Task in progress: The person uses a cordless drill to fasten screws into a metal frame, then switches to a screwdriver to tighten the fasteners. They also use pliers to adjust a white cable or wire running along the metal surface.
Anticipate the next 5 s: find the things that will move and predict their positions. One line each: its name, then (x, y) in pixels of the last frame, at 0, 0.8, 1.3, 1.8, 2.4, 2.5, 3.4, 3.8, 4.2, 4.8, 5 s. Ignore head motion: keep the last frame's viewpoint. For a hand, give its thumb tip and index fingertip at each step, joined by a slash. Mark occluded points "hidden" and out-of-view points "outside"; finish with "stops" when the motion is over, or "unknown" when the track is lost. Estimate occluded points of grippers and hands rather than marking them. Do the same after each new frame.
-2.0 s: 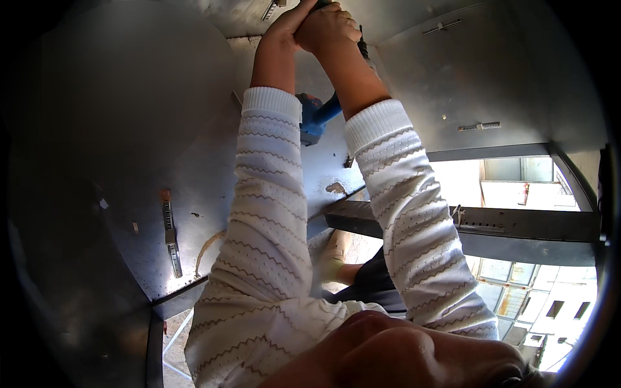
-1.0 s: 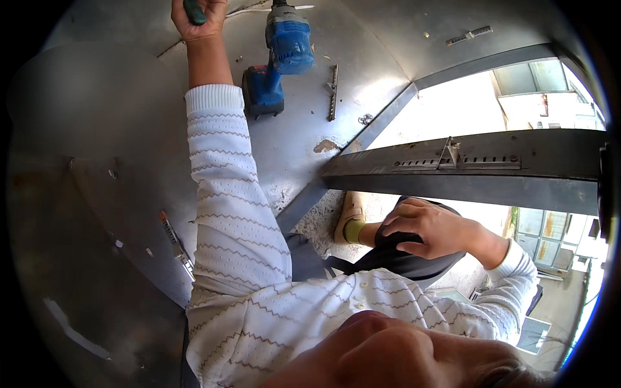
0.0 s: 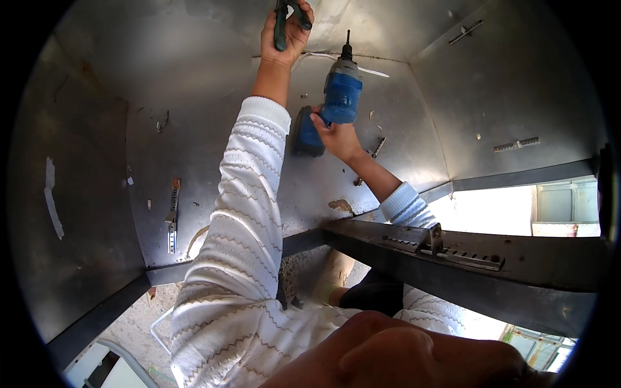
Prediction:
green-handled pliers: (287, 14) (295, 14) (301, 13) (311, 10) (300, 29) (305, 24) (307, 24) (306, 26) (303, 23) stops
blue cordless drill: (334, 103) (358, 112) (358, 112) (358, 112) (361, 107) stops
left hand: (271, 10)/outside (273, 11)/(296, 2) (278, 9)/(308, 3) (295, 2)/(301, 21) (314, 17)/(306, 22) (310, 14)/(313, 21) (323, 42)/(327, 19) (321, 41)/(318, 38) (314, 34)/(310, 29) (310, 28)/(309, 23) (308, 26)/(308, 21)
right hand: (313, 117)/(317, 113) (365, 91)/(359, 95) (326, 38)/(327, 18) (333, 36)/(330, 19) (370, 61)/(387, 39) (374, 64)/(390, 44) (372, 67)/(377, 58) stops

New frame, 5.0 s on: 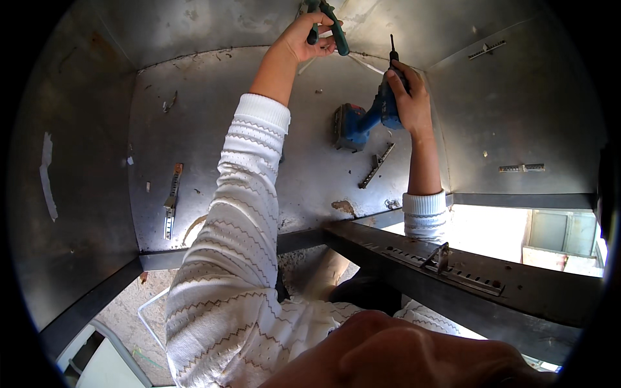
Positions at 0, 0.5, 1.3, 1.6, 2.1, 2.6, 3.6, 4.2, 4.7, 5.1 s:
green-handled pliers: (324, 15) (329, 15) (331, 13) (329, 14) (328, 14) (343, 23) (341, 19) (342, 9) outside (344, 11)
left hand: (330, 21)/(330, 16) (335, 15)/(335, 12) (331, 18)/(342, 17) (330, 20)/(340, 17) (313, 4)/(334, 9) (315, 4)/(341, 13) (318, 3)/(361, 9) (320, 4)/(358, 10) (317, 9)/(331, 8) (343, 32)/(364, 39)

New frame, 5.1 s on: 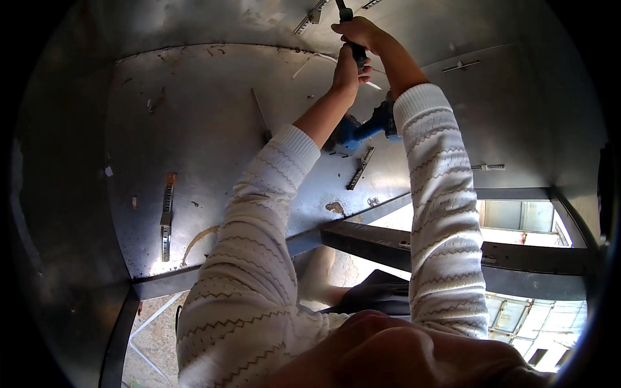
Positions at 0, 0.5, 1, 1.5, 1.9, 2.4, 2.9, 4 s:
green-handled pliers: (348, 22) (334, 8) (338, 21) (333, 17) (338, 21) (347, 32) (335, 16) (344, 29)
left hand: (347, 43)/(364, 52) (359, 41)/(367, 44) (329, 28)/(356, 35) (347, 48)/(365, 52) (341, 34)/(364, 41) (333, 37)/(371, 57) (354, 40)/(365, 42) (337, 33)/(358, 35)
right hand: (325, 27)/(338, 33) (322, 32)/(340, 27) (331, 2)/(317, 24) (321, 25)/(338, 26) (324, 9)/(333, 29) (326, 17)/(328, 28) (316, 24)/(337, 18) (318, 12)/(327, 28)

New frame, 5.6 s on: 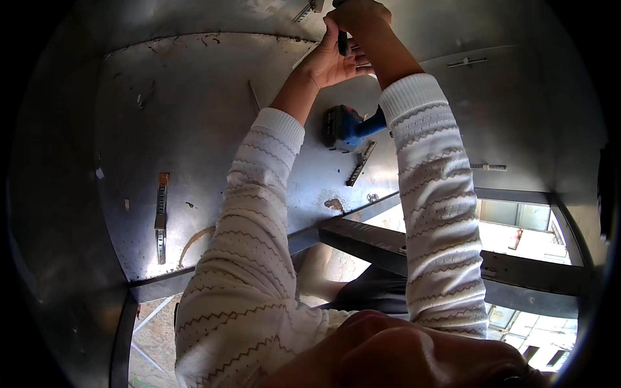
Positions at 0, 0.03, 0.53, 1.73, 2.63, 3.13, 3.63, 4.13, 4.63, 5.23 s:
green-handled pliers: (343, 29) (341, 30) (348, 16) (343, 19) (353, 18) (352, 14) (334, 42) (314, 117) (299, 87) (284, 59)
left hand: (325, 18)/(374, 36) (325, 18)/(375, 35) (331, 19)/(375, 33) (346, 42)/(370, 41) (360, 40)/(381, 42) (360, 75)/(371, 76) (327, 38)/(344, 53) (314, 27)/(293, 32) (275, 10)/(273, 2) (198, 149)/(178, 123)
right hand: (325, 18)/(347, 10) (324, 18)/(348, 10) outside/(325, 13) outside/(319, 15) (339, 10)/(337, 24) (334, 27)/(366, 22) (295, 47)/(334, 55) (302, 105)/(301, 107) (293, 53)/(300, 55) (268, 57)/(262, 62)

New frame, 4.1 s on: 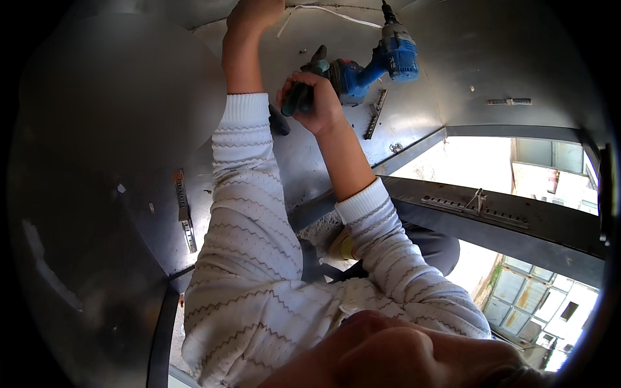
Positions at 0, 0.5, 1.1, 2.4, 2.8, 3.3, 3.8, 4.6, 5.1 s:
green-handled pliers: (307, 80) (286, 54) (266, 33) (322, 5) (323, 5) (344, 10) (301, 16) (319, 0) (309, 0)
left hand: outside/(265, 6) outside (206, 140)/(182, 122) (198, 157)/(181, 134) (199, 158)/(183, 137) (201, 154)/(186, 135) (202, 160)/(185, 136) (197, 153)/(183, 140) (194, 146)/(187, 146)
right hand: (291, 71)/(292, 73) (274, 24)/(284, 24) (249, 36)/(245, 42) outside outside outside (295, 1)/outside outside outside

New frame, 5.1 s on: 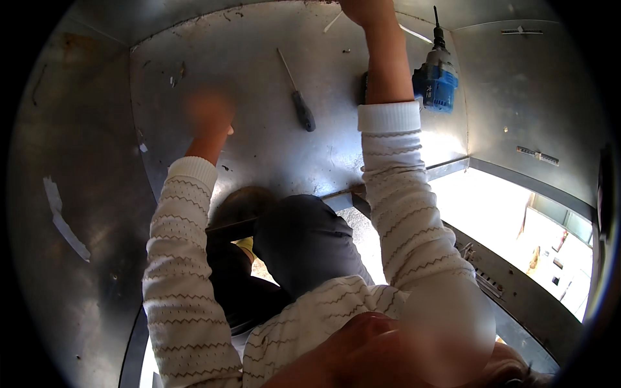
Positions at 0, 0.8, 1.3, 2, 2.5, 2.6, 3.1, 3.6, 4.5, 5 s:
green-handled pliers: (360, 5) (342, 2) (367, 3) (418, 16) (340, 13) (351, 10) (364, 3) (356, 15) (354, 4) (367, 4)
left hand: (220, 118)/(214, 117) (224, 134)/(209, 107) (224, 134)/(211, 110) (222, 134)/(210, 110) (225, 132)/(209, 105) (226, 133)/(210, 106) (226, 133)/(213, 110) stops

